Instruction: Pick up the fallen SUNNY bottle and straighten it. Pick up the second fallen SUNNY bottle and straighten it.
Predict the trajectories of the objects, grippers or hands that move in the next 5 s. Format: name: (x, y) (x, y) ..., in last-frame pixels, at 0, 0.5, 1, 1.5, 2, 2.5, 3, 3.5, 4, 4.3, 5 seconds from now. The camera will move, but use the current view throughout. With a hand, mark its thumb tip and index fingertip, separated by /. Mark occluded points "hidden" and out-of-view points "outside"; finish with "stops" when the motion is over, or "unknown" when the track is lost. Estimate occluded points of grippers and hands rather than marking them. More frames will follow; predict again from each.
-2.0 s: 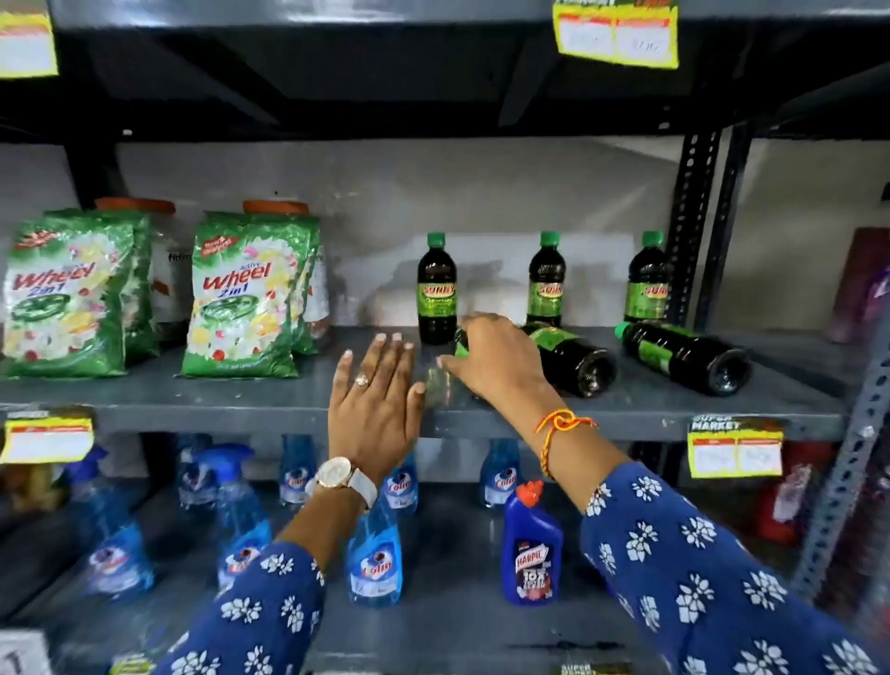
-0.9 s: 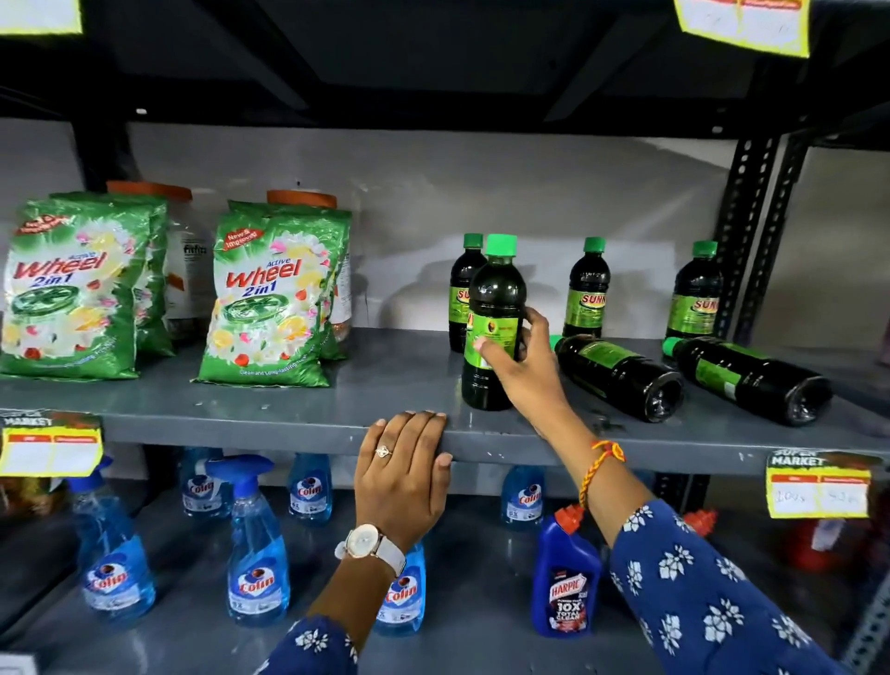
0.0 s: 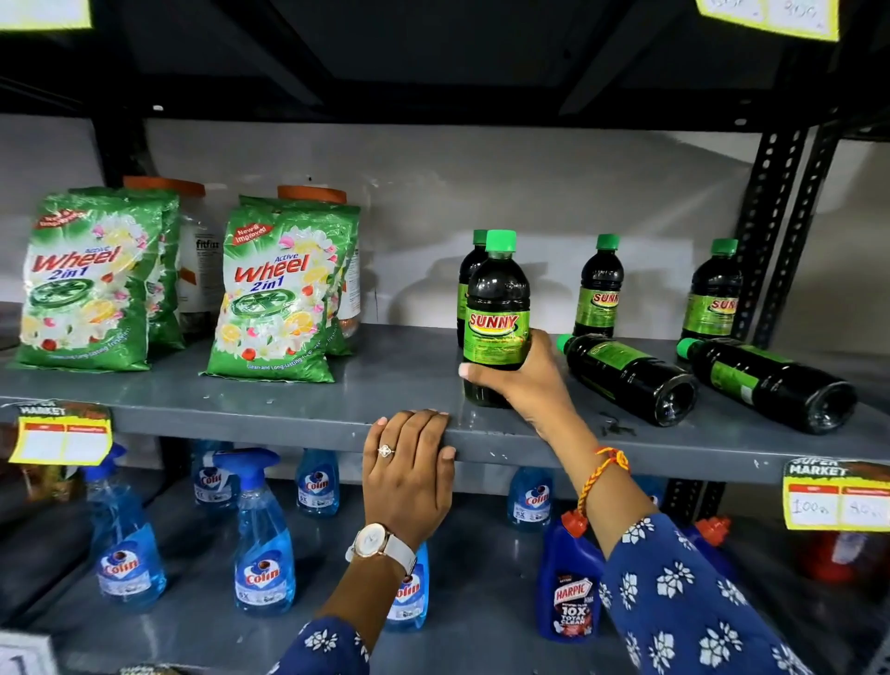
dark SUNNY bottle with green cap: (630, 377) (630, 377) (630, 377) (630, 377) (618, 357) (668, 330) (647, 328) (642, 328) (643, 325) (640, 325) (648, 327)
left hand: (444, 434)/(440, 411) (447, 435)/(438, 412) (446, 440)/(437, 415) (532, 454)/(524, 408) (620, 453)/(598, 418) stops
right hand: (458, 366)/(501, 334) (476, 378)/(501, 345) (479, 392)/(503, 354) (570, 333)/(611, 313) (592, 366)/(624, 345) (628, 343)/(670, 329) (628, 363)/(665, 333) (623, 360)/(651, 340) (600, 368)/(662, 328) (623, 363)/(655, 332) (623, 378)/(636, 355)

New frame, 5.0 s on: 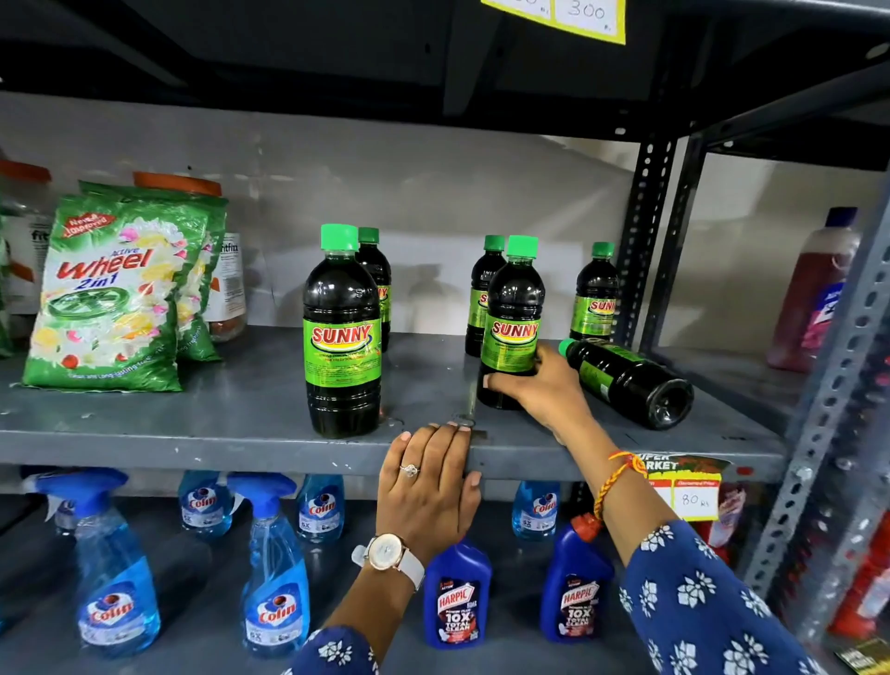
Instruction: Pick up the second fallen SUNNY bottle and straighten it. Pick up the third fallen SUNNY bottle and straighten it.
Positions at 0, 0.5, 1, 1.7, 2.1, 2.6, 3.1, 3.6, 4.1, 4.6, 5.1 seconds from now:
dark SUNNY bottle with green cap: (512, 327) (522, 342) stops
dark SUNNY bottle with green cap: (627, 381) (627, 381) (627, 381) (614, 376) (642, 333) (652, 337) (655, 337) (650, 336) (653, 337) (673, 350) (673, 349)
left hand: (471, 458)/(458, 419) (472, 458)/(457, 421) (473, 459)/(459, 421) (642, 447)/(618, 429) stops
right hand: (486, 380)/(504, 356) (492, 405)/(501, 379) (492, 411)/(508, 379) (590, 384)/(612, 355) (625, 337)/(650, 319) (618, 370)/(669, 338) (625, 371)/(663, 344) (630, 369)/(655, 335) (630, 384)/(647, 353) (653, 403)/(670, 368) (648, 407)/(680, 364)

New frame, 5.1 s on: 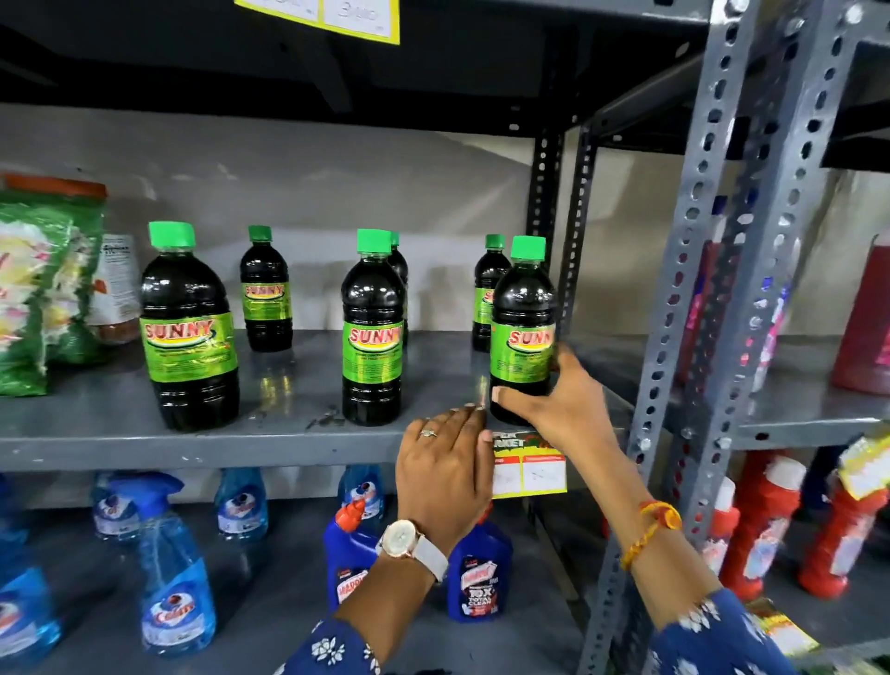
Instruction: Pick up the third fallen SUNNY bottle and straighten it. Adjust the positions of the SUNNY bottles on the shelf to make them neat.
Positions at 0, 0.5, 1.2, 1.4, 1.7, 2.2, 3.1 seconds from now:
dark SUNNY bottle with green cap: (186, 334) (186, 334) (205, 330) (205, 332) (201, 331) (191, 334) (191, 334)
left hand: (485, 429)/(481, 416) (212, 370)/(103, 344) (225, 397)/(181, 397) (224, 396)/(184, 400) (225, 399)/(178, 388) (416, 402)/(313, 359) (407, 399)/(350, 384)
right hand: (494, 389)/(533, 348) (311, 399)/(421, 327) (341, 410)/(390, 370) (342, 411)/(387, 372) (340, 411)/(392, 371) (495, 404)/(580, 359) (497, 394)/(527, 388)

